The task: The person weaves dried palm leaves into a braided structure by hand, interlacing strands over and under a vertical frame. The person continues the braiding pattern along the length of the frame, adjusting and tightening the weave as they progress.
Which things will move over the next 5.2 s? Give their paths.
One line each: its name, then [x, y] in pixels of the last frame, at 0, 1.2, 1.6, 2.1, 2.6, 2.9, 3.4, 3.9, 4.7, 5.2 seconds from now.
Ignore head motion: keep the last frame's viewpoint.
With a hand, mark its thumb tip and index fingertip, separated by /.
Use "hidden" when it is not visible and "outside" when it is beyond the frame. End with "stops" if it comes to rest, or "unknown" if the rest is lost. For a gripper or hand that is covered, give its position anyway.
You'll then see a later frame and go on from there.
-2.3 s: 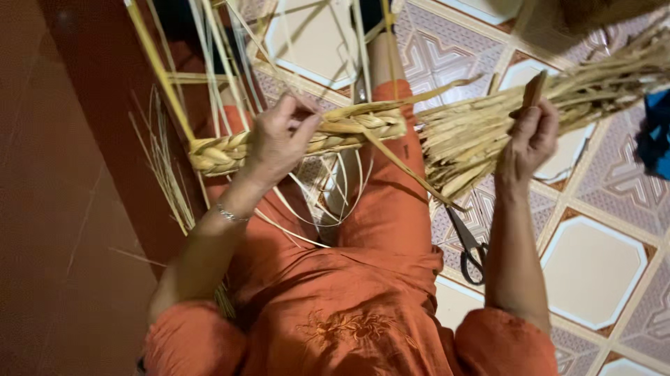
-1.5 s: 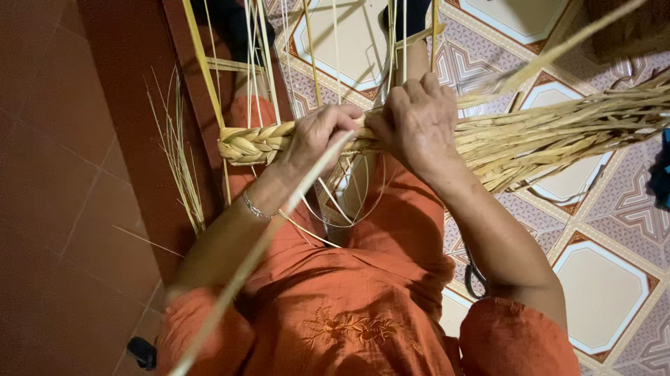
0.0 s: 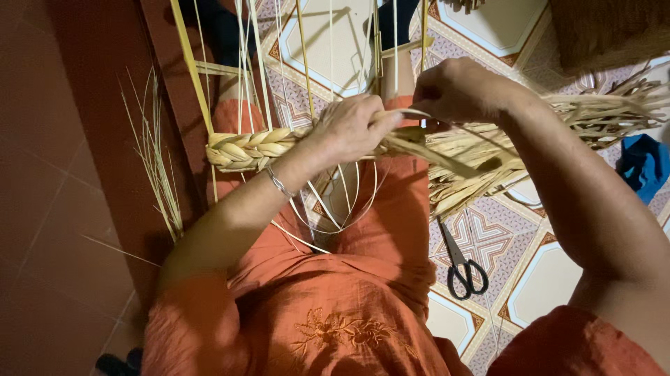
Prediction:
wire basket frame with braided weave: [312, 115] [301, 113] [305, 112] [307, 113] [307, 117] [307, 117] [300, 112] [300, 106] [298, 106] [307, 115]
long dried palm leaf strand: [471, 131] [543, 147] [563, 75] [552, 46] [458, 115] [456, 141] [511, 125] [540, 76] [411, 49] [491, 117]
left hand: [393, 122]/[372, 128] [374, 103]/[377, 110] [375, 137]/[384, 134] [392, 140]/[383, 136] [395, 113]/[392, 112] [383, 121]/[380, 123] [363, 71]/[366, 62] [407, 123]/[406, 99] [406, 92]/[393, 110] [417, 104]/[400, 117]
right hand: [411, 107]/[422, 110] [421, 155]/[436, 148] [432, 82]/[424, 65] [450, 76]/[439, 67] [445, 118]/[441, 117] [407, 120]/[430, 118] [438, 165]/[450, 114] [434, 105]/[424, 106] [435, 75]/[425, 90] [571, 115]/[558, 113]

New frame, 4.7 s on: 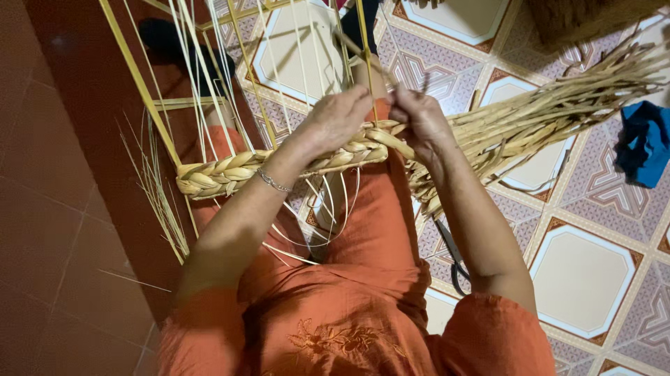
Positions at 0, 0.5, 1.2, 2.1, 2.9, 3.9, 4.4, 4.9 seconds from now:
wire basket frame with braided weave: [270, 131] [277, 139] [292, 131] [294, 121] [277, 122] [255, 111] [269, 116] [263, 122]
long dried palm leaf strand: [372, 63] [460, 119] [402, 89] [403, 76] [446, 80] [467, 72] [266, 101] [293, 176]
thin pale stick: hidden hidden hidden hidden [452, 228] [400, 232] hidden hidden
left hand: [371, 104]/[364, 123] [384, 115]/[372, 129] [359, 101]/[347, 109] [352, 94]/[341, 98] [394, 116]/[394, 110] [401, 101]/[401, 93] [355, 111]/[356, 107] [351, 121]/[354, 100]
right hand: [399, 85]/[393, 100] [547, 105]/[535, 104] [482, 289]/[491, 291] [485, 267]/[492, 268] [509, 204]/[520, 196] [381, 157]/[379, 142] [386, 118]/[377, 113] [371, 93]/[372, 98]

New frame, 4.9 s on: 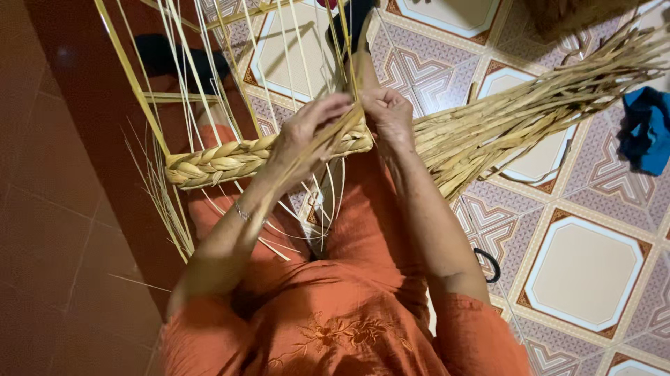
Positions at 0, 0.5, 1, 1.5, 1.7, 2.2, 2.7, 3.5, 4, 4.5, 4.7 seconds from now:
wire basket frame with braided weave: [256, 125] [267, 121] [270, 127] [276, 141] [273, 143] [271, 139] [277, 132] [267, 133] [269, 128] [265, 133] [273, 131]
long dried palm leaf strand: [288, 178] [305, 132] [335, 190] [364, 130] [358, 143] [234, 216] [280, 202] [306, 242] [296, 237] [171, 121] [295, 64]
left hand: [341, 121]/[344, 101] [360, 85]/[348, 72] [370, 108]/[353, 119] [346, 155]/[354, 149] [341, 185]/[339, 167] [233, 197]/[266, 192] [355, 122]/[357, 128] [323, 149]/[314, 134] [320, 172]/[310, 147] [304, 139]/[301, 133] [333, 127]/[328, 124]
right hand: [364, 93]/[365, 99] [369, 89]/[355, 91] [375, 111]/[364, 108] [378, 117]/[380, 102] [377, 120]/[383, 104] [370, 157]/[354, 126] [370, 140]/[364, 123] [352, 145]/[353, 144] [343, 121]/[348, 98] [339, 143]/[334, 131] [341, 140]/[340, 134]

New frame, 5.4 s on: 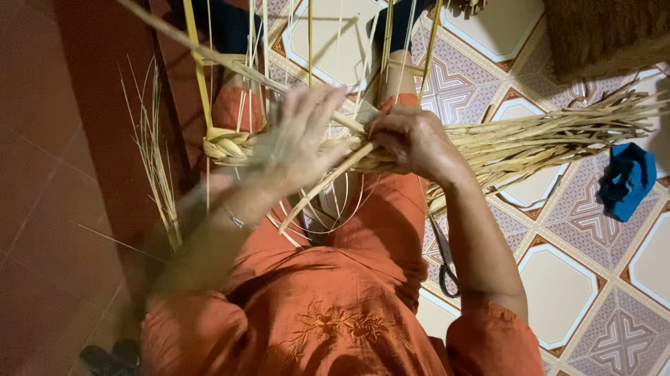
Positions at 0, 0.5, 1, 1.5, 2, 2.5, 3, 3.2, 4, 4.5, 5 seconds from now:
long dried palm leaf strand: [241, 69] [243, 169] [230, 167] [300, 231] [310, 212] [303, 216] [312, 214] [304, 228] [293, 246] [293, 246] [286, 195]
broad dried palm leaf strand: hidden hidden hidden hidden hidden [522, 143] [542, 132] [502, 134] [368, 153] [336, 151] [285, 147]
left hand: [348, 140]/[341, 114] [312, 155]/[307, 144] [360, 108]/[356, 105] [346, 148]/[352, 148] [326, 128]/[322, 124] [314, 127]/[311, 128] [322, 134]/[319, 117] [362, 153]/[357, 131] [321, 140]/[314, 132] [277, 122]/[297, 129] unknown
right hand: [376, 135]/[376, 128] [364, 117]/[377, 95] [365, 146]/[365, 129] [364, 124]/[362, 118] [439, 109]/[433, 104] [447, 147]/[445, 138] [483, 139]/[491, 135] [445, 149]/[461, 144] [392, 156]/[391, 156] [370, 177]/[366, 168] [392, 151]/[390, 145]

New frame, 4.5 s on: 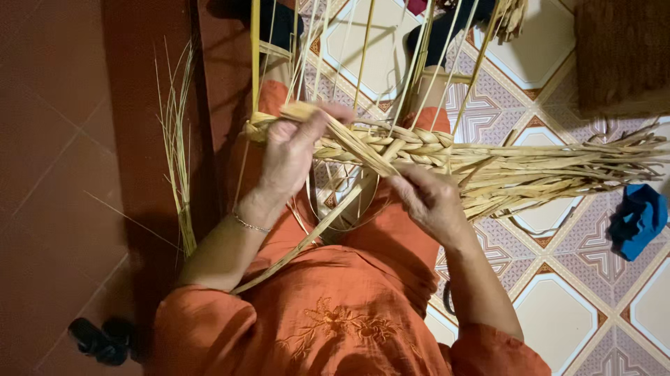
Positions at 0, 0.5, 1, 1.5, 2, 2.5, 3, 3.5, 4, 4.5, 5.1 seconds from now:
long dried palm leaf strand: [314, 234] [314, 184] [304, 222] [315, 215] [324, 196] [333, 50] [292, 48] [249, 128] [244, 134] hidden hidden
broad dried palm leaf strand: [361, 149] [311, 139] [261, 129] [283, 131] [266, 124] [267, 121] [250, 192] [283, 197] [267, 164] [364, 45] [334, 93]
right hand: [394, 177]/[390, 169] [418, 155]/[416, 149] [392, 126]/[395, 127] [397, 140]/[401, 136] [384, 116]/[382, 99] [385, 128]/[386, 121] [382, 117]/[376, 114] [367, 114]/[372, 117] [362, 123]/[356, 113] [377, 112]/[386, 84] [359, 120]/[358, 102]

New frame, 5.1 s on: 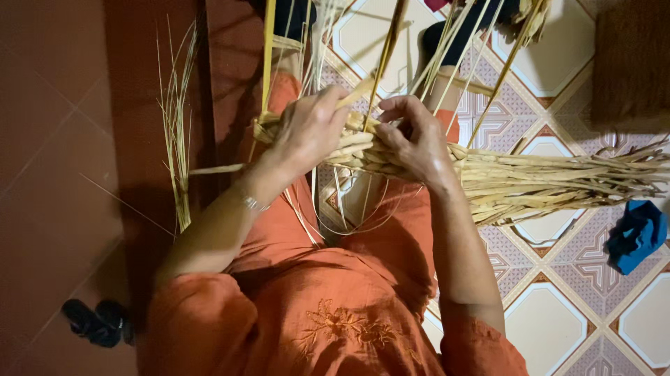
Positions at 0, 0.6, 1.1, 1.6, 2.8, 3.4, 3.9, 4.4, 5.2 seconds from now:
wire basket frame with braided weave: [366, 113] [366, 115] [359, 115] [366, 117] [406, 120] [410, 109] [411, 109] [406, 109] [384, 116]
broad dried palm leaf strand: [356, 92] [266, 94] [227, 98] [185, 94] [288, 141] [273, 154] [349, 166] [312, 184] [318, 168]
left hand: [349, 106]/[348, 96] [268, 103]/[281, 121] [238, 95]/[257, 104] [186, 87]/[230, 103] [272, 182]/[276, 181] [363, 129]/[359, 135] [361, 137]/[360, 137] [362, 147]/[347, 85] [319, 127]/[314, 127]
right hand: [382, 124]/[383, 105] [485, 129]/[490, 121] [446, 152]/[435, 143] [457, 145]/[448, 145] [410, 156]/[407, 131] [402, 131]/[399, 127] [399, 123]/[396, 118] [382, 138]/[379, 134] [545, 157]/[545, 153]

